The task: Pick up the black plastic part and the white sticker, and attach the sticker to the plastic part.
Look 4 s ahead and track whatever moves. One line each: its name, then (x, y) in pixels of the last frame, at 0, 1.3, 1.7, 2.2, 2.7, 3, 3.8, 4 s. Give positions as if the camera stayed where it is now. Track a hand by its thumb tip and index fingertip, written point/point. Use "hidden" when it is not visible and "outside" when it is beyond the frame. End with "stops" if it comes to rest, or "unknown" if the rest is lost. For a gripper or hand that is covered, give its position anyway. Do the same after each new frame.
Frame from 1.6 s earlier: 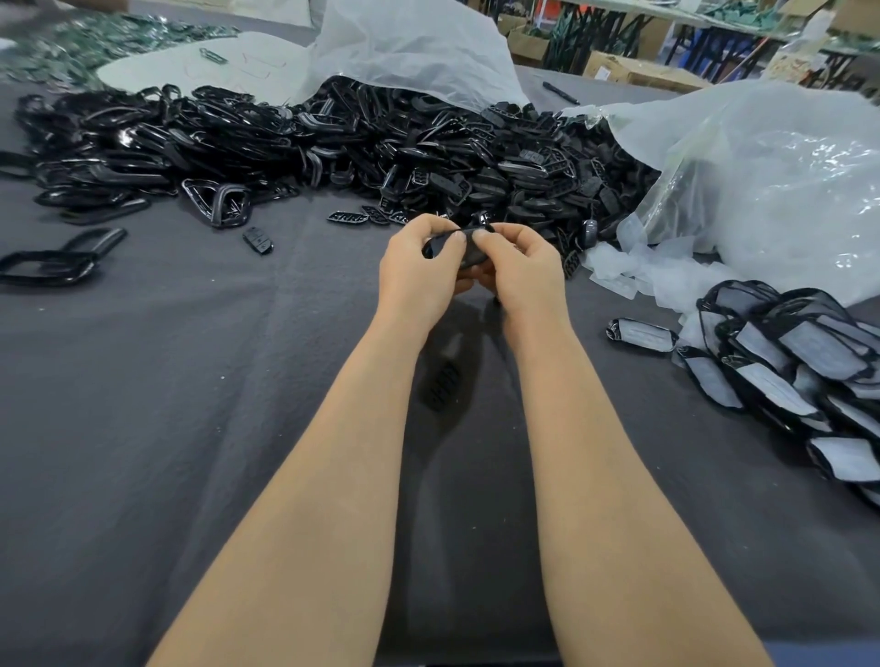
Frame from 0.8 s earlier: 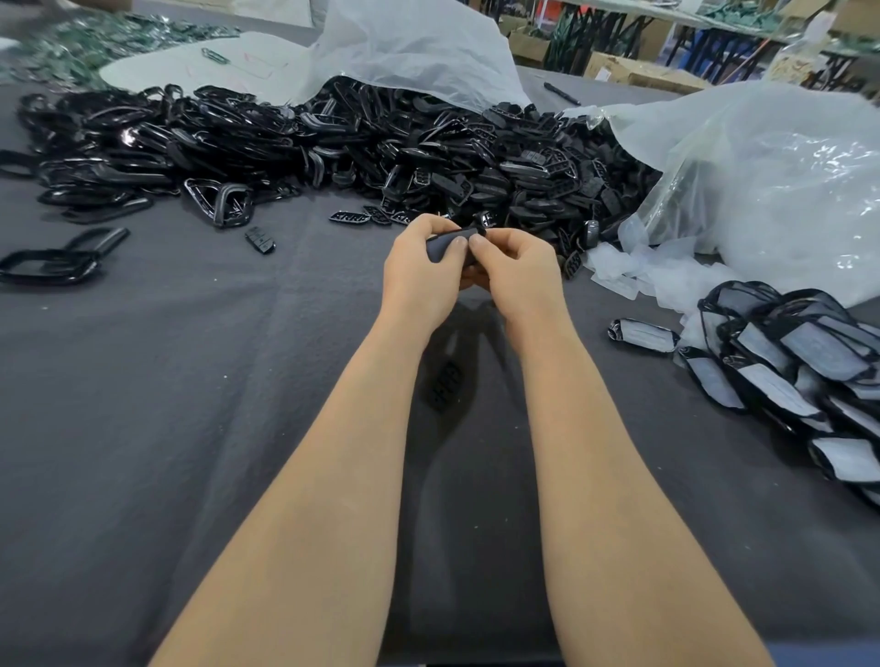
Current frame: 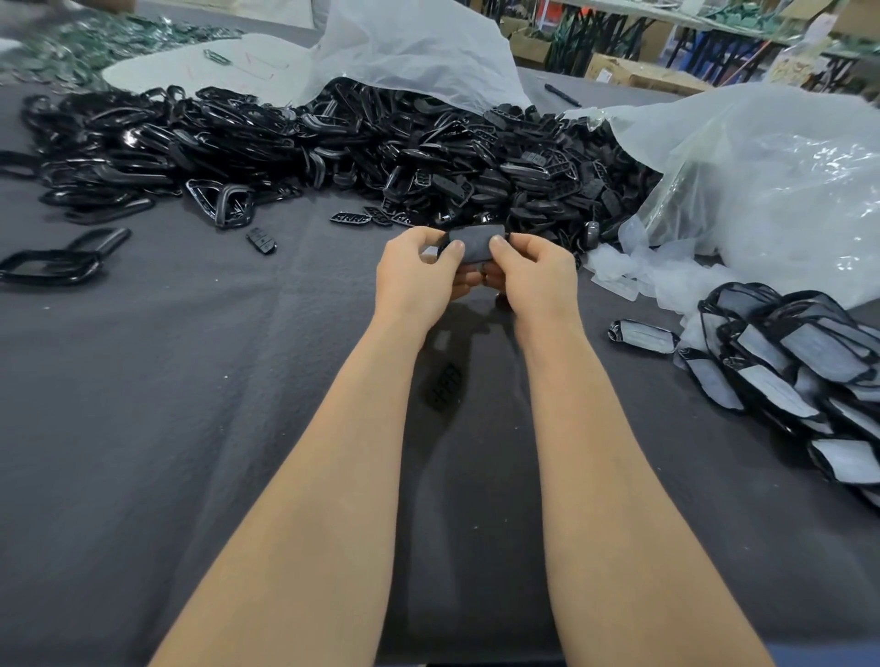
black plastic buckle with sticker: (474, 245) (483, 244) (485, 244) (470, 244) (455, 249) (449, 250) (472, 244) (471, 243)
left hand: (456, 240)/(455, 235) (456, 248)/(466, 226) (462, 249)/(475, 230) (471, 236)/(474, 225) (458, 242)/(466, 232) (448, 244)/(457, 235) stops
right hand: (492, 243)/(483, 244) (509, 247)/(502, 242) (503, 241)/(500, 236) (490, 238)/(481, 232) (477, 244)/(469, 236) (469, 256)/(462, 242) (489, 259)/(481, 238) (491, 260)/(480, 246)

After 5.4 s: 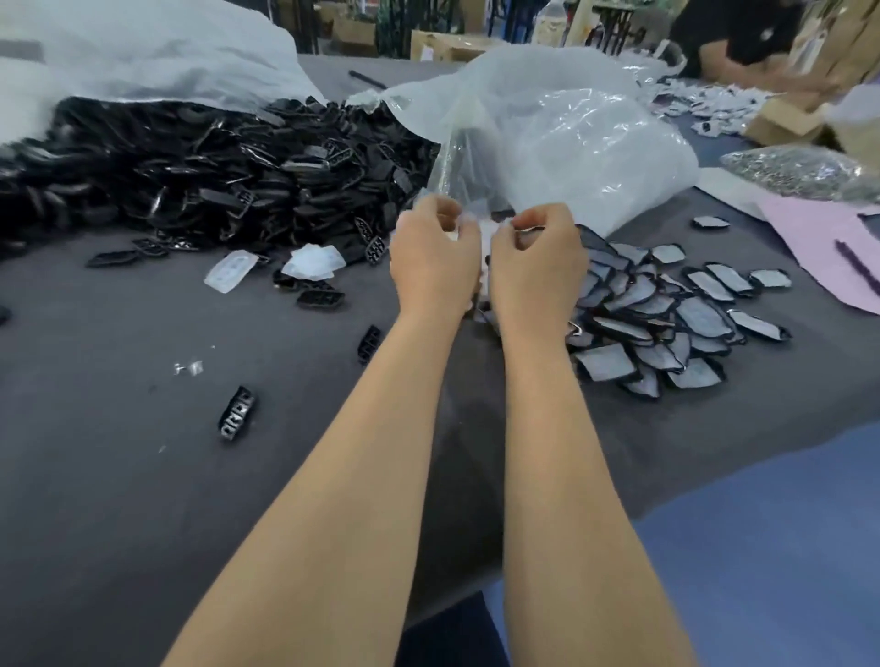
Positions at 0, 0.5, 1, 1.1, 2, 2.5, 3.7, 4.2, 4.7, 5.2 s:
black plastic buckle frame: hidden hidden hidden hidden (2, 259) outside (206, 257) (236, 253) stops
small black plastic insert: hidden hidden hidden hidden hidden hidden (273, 226) (242, 253) stops
left hand: (466, 210)/(460, 208) (63, 254)/(65, 233) outside outside outside outside (188, 263)/(174, 251) (218, 254)/(206, 238) (224, 263)/(208, 241) (219, 258)/(209, 241)
right hand: (512, 223)/(514, 217) (163, 273)/(153, 260) (9, 296)/outside outside outside (14, 238)/outside (288, 238)/(288, 231) (258, 245)/(266, 239) (261, 247)/(263, 252) (262, 245)/(252, 255)

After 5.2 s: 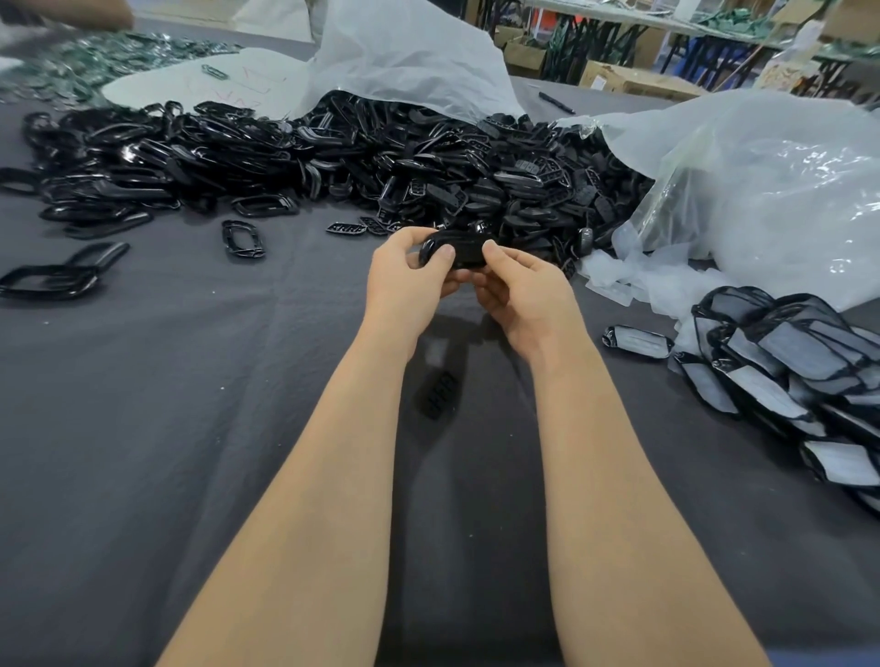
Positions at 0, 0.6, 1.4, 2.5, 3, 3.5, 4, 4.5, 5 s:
black plastic buckle frame: (455, 249) (460, 256) (369, 223) (405, 226) (423, 234) (431, 231) (448, 235) (443, 232) (462, 244)
small black plastic insert: (462, 249) (464, 256) (373, 220) (409, 223) (429, 233) (436, 230) (454, 235) (448, 231) (468, 244)
white translucent sticker: hidden hidden (439, 262) (449, 249) (510, 251) (483, 268) (470, 266) (510, 251) (491, 249)
left hand: (445, 248)/(445, 232) (448, 256)/(454, 251) (353, 235)/(359, 231) (387, 231)/(394, 230) (405, 238)/(408, 230) (417, 234)/(419, 227) (437, 248)/(446, 245) (428, 239)/(439, 226) (454, 247)/(464, 233)
right hand: (482, 245)/(473, 251) (485, 247)/(481, 256) (436, 280)/(429, 262) (478, 238)/(467, 248) (507, 261)/(515, 247) (499, 259)/(496, 248) (480, 246)/(503, 226) (536, 262)/(515, 246) (491, 241)/(480, 243)

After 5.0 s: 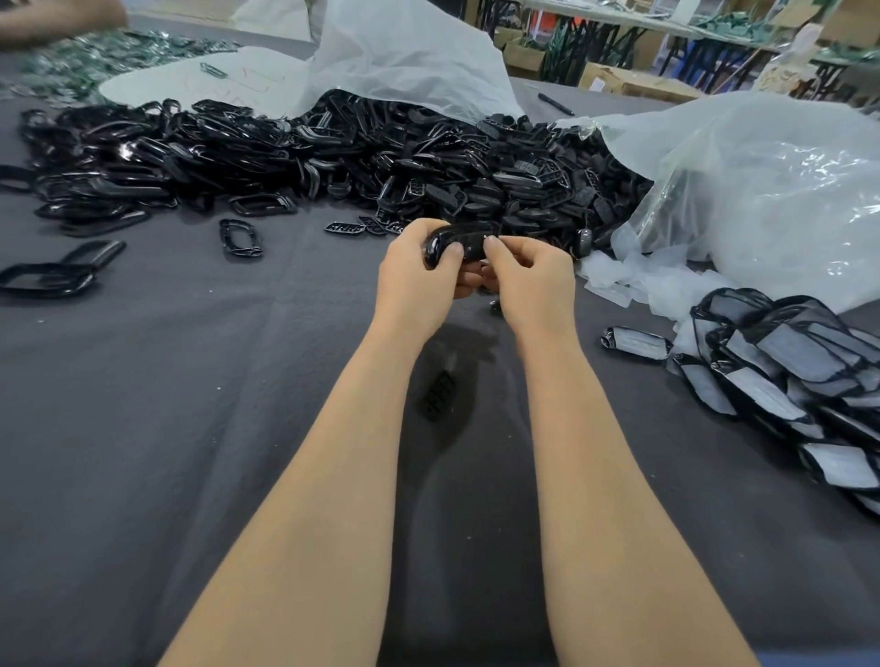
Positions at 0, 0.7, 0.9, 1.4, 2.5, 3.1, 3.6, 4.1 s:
black plastic buckle frame: (461, 243) (455, 244) (458, 244) (460, 245) (465, 255) (445, 238) stops
white translucent sticker: (489, 248) (460, 244) (466, 246) (471, 245) (475, 258) (452, 237) (465, 235) (527, 196)
left hand: (452, 246)/(463, 232) (455, 249)/(461, 230) (457, 245)/(468, 228) (457, 246)/(470, 229) (469, 253)/(476, 233) (441, 243)/(443, 221) (444, 241)/(455, 220) (432, 238)/(435, 216)
right hand: (490, 241)/(478, 242) (479, 241)/(479, 237) (484, 239)/(482, 240) (491, 238)/(497, 238) (489, 257)/(486, 258) (471, 243)/(484, 234) (464, 245)/(465, 245) (532, 212)/(542, 206)

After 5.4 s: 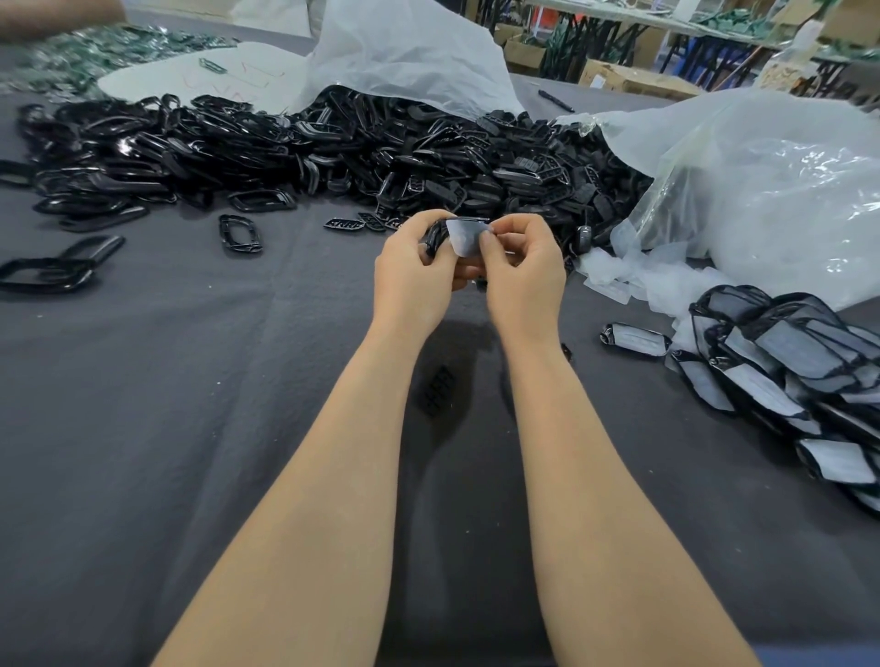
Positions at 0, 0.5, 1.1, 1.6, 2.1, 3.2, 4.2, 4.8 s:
left hand: (450, 242)/(453, 217) (459, 242)/(462, 219) (463, 243)/(474, 223) (455, 244)/(469, 226) (455, 244)/(464, 226) (463, 248)/(465, 230) (446, 237)/(447, 224) (458, 237)/(459, 232)
right hand: (488, 235)/(489, 232) (488, 241)/(478, 244) (491, 243)/(478, 253) (490, 239)/(478, 244) (498, 230)/(475, 243) (486, 250)/(473, 255) (497, 233)/(493, 229) (477, 232)/(485, 226)

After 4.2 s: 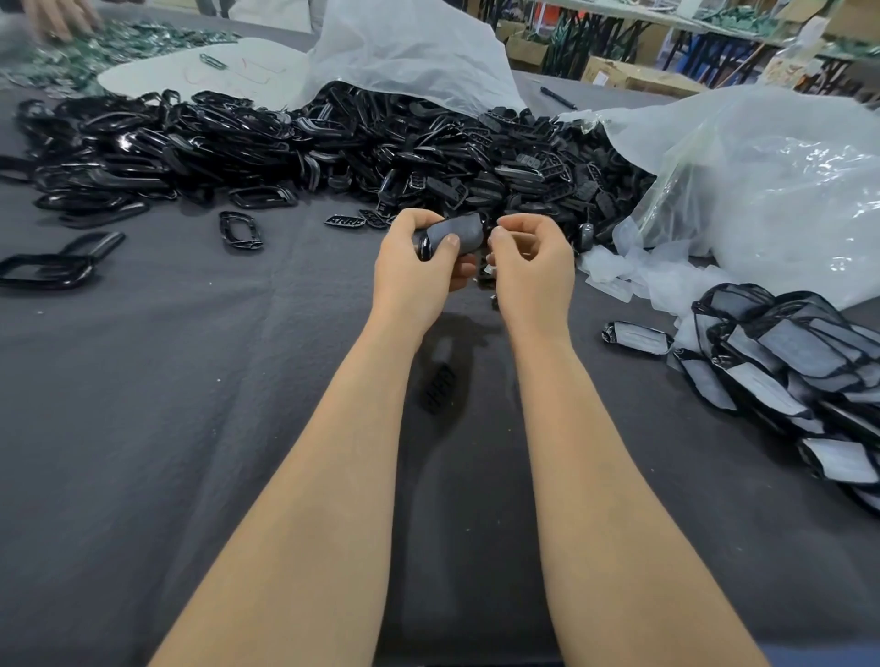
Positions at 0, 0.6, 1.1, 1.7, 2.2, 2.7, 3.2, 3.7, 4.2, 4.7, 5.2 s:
black plastic buckle frame: (451, 235) (457, 237) (434, 235) (463, 241) (465, 243) (462, 245) (449, 247) (458, 250) stops
white translucent sticker: (455, 234) (461, 233) (437, 228) (466, 237) (468, 242) (465, 245) (449, 247) (462, 250) stops
left hand: (448, 235)/(448, 221) (460, 234)/(460, 229) (445, 226)/(439, 219) (459, 239)/(467, 227) (467, 237)/(467, 227) (459, 231)/(468, 232) (452, 235)/(455, 233) (449, 241)/(467, 230) (444, 241)/(456, 228) (457, 245)/(450, 227) (455, 248)/(448, 229)
right hand: (498, 231)/(495, 226) (478, 229)/(487, 224) (456, 231)/(455, 227) (485, 231)/(488, 236) (482, 241)/(480, 237) (482, 233)/(480, 234) (466, 240)/(464, 235) (481, 239)/(475, 237) (474, 242)/(472, 238) (477, 240)/(466, 238) (483, 242)/(479, 232)

